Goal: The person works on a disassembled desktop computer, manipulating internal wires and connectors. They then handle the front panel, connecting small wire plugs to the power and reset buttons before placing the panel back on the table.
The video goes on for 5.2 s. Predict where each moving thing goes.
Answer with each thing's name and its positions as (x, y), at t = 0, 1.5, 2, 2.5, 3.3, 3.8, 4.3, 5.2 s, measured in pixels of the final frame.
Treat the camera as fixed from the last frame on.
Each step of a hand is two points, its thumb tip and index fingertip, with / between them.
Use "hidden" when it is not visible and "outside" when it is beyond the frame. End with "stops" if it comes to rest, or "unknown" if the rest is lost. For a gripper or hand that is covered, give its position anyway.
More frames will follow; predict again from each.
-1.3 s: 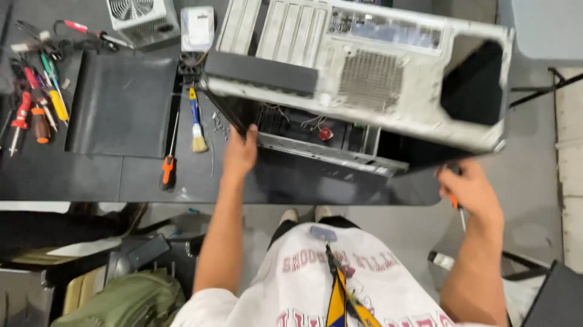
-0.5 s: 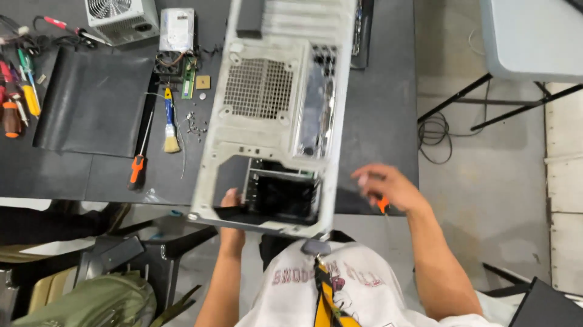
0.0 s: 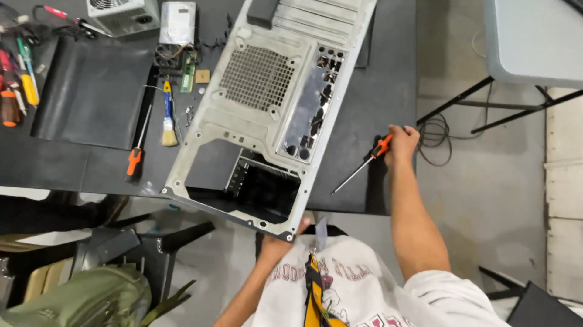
open metal computer case: (273, 104) (238, 82) (236, 81) (239, 70) (235, 84) stops
orange and black screwdriver: (370, 158) (322, 157) stops
bundle of thin coloured wires: hidden (343, 130) (349, 132) (347, 155) (337, 145) (295, 128) (278, 148) (278, 129)
left hand: (324, 218)/(300, 211) (227, 186)/(218, 180) (226, 185)/(215, 176) (222, 176)/(216, 175) (320, 158)/(319, 147) (302, 146)/(307, 142) (275, 163)/(281, 162) (285, 126)/(286, 123)
right hand: (389, 125)/(404, 127) (318, 131)/(318, 132) (350, 127)/(347, 129) (345, 155)/(345, 155) (346, 150)/(338, 143) (348, 147)/(334, 142) (344, 125)/(341, 128) (375, 141)/(367, 139)

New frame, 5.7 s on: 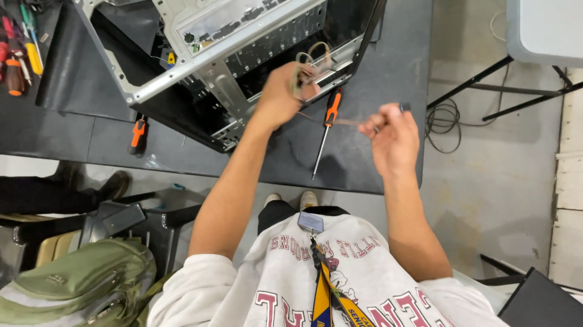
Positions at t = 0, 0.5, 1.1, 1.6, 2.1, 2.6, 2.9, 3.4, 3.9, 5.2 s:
bundle of thin coloured wires: (308, 82) (338, 101) (342, 135) (352, 137) (349, 120) (349, 115) (359, 110) (360, 117) (351, 126) (350, 134)
left hand: (317, 89)/(314, 73) (333, 120)/(340, 93) (328, 142)/(350, 131) (341, 148)/(353, 133) (342, 111)/(341, 112) (351, 101)/(352, 102) (342, 114)/(355, 95) (355, 121)/(355, 125) (350, 132)/(348, 139) (312, 127)/(314, 118)
right hand: (392, 110)/(384, 111) (431, 126)/(439, 119) (384, 135)/(377, 131) (393, 139)/(385, 139) (394, 133)/(392, 135) (352, 125)/(357, 121) (373, 108)/(370, 108) (375, 121)/(382, 119) (390, 112)/(382, 117) (387, 145)/(384, 150)

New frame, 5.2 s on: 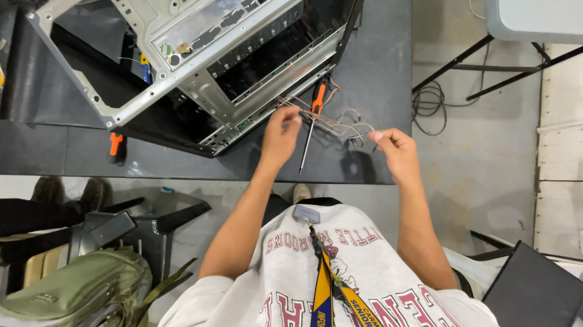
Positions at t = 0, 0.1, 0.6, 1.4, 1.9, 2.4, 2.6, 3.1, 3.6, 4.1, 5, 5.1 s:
bundle of thin coloured wires: (337, 125) (339, 125) (332, 109) (328, 115) (335, 112) (309, 153) (315, 153) (295, 165) (290, 168) (284, 163) (287, 157) (287, 158)
left hand: (299, 120)/(299, 111) (286, 130)/(286, 122) (214, 149)/(196, 143) (211, 150)/(180, 144) (204, 144)/(181, 141) (306, 133)/(313, 136) (308, 137)/(314, 136) (290, 145)/(295, 149) (287, 145)/(288, 151) (286, 148)/(287, 154) stops
right hand: (375, 134)/(372, 138) (381, 143)/(384, 140) (319, 121)/(315, 113) (318, 127)/(315, 107) (348, 125)/(344, 117) (319, 175)/(312, 162) (334, 164)/(330, 154) (361, 148)/(351, 145) (304, 129)/(303, 138) (292, 138)/(294, 139) (297, 133)/(296, 141) (297, 135)/(297, 142)

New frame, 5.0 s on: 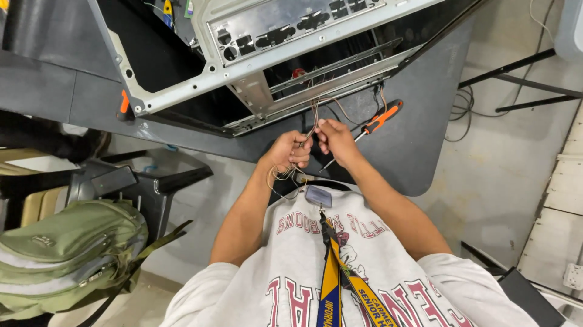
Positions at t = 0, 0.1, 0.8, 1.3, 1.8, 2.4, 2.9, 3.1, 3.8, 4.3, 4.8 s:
right hand: (321, 121)/(317, 130) (320, 123)/(318, 131) (321, 131)/(319, 132) (321, 136)/(320, 126) (321, 125)/(321, 130) (319, 135)/(319, 132) (321, 135)/(321, 139) (326, 133)/(325, 139) (319, 141)/(320, 135) (327, 129)/(327, 136) (332, 142)/(331, 147)

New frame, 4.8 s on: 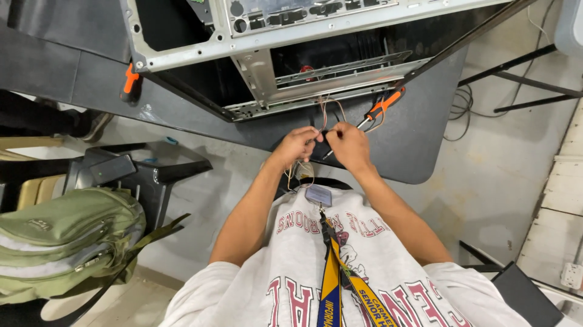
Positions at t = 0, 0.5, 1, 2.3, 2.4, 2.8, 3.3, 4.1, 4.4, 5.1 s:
bundle of thin coloured wires: (313, 139) (321, 144) (346, 145) (298, 136) (299, 134) (310, 162) (320, 141) (308, 145) (316, 153) (314, 137)
left hand: (317, 134)/(320, 139) (324, 120)/(330, 129) (340, 125)/(348, 135) (308, 119)/(313, 128) (313, 119)/(315, 129) (326, 133)/(331, 142) (323, 136)/(321, 148) (309, 159)/(322, 129) (276, 101)/(295, 113) (290, 98)/(319, 107)
right hand: (334, 134)/(333, 139) (342, 130)/(342, 132) (376, 133)/(369, 136) (336, 65)/(334, 71) (354, 75)/(353, 86) (314, 150)/(310, 147) (325, 146)/(324, 150) (301, 166)/(300, 172) (312, 170)/(309, 176) (311, 161)/(309, 167)

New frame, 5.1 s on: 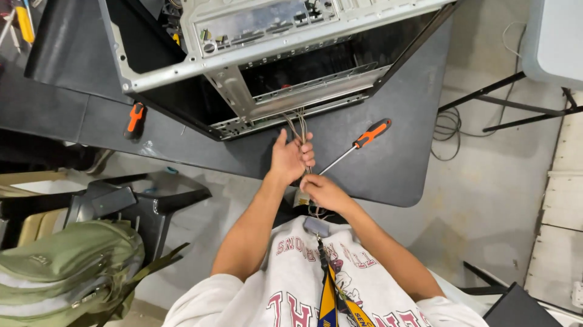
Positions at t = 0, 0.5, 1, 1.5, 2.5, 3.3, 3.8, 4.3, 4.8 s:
bundle of thin coloured wires: (307, 163) (311, 166) (315, 170) (312, 166) (313, 170) (319, 185) (319, 176) (329, 163) (332, 153)
left hand: (283, 128)/(311, 135) (295, 125)/(310, 128) (293, 129)/(299, 135) (297, 115)/(289, 117) (299, 109)/(296, 115) (283, 195)/(287, 183) (288, 160)/(288, 152) (286, 149)/(285, 145) (294, 123)/(294, 124)
right hand: (305, 187)/(303, 192) (315, 197)/(313, 203) (314, 193)/(316, 200) (314, 199)/(316, 204) (317, 198)/(310, 201) (318, 185)/(319, 191) (320, 181)/(317, 186) (334, 172)/(330, 179) (347, 159)/(347, 163)

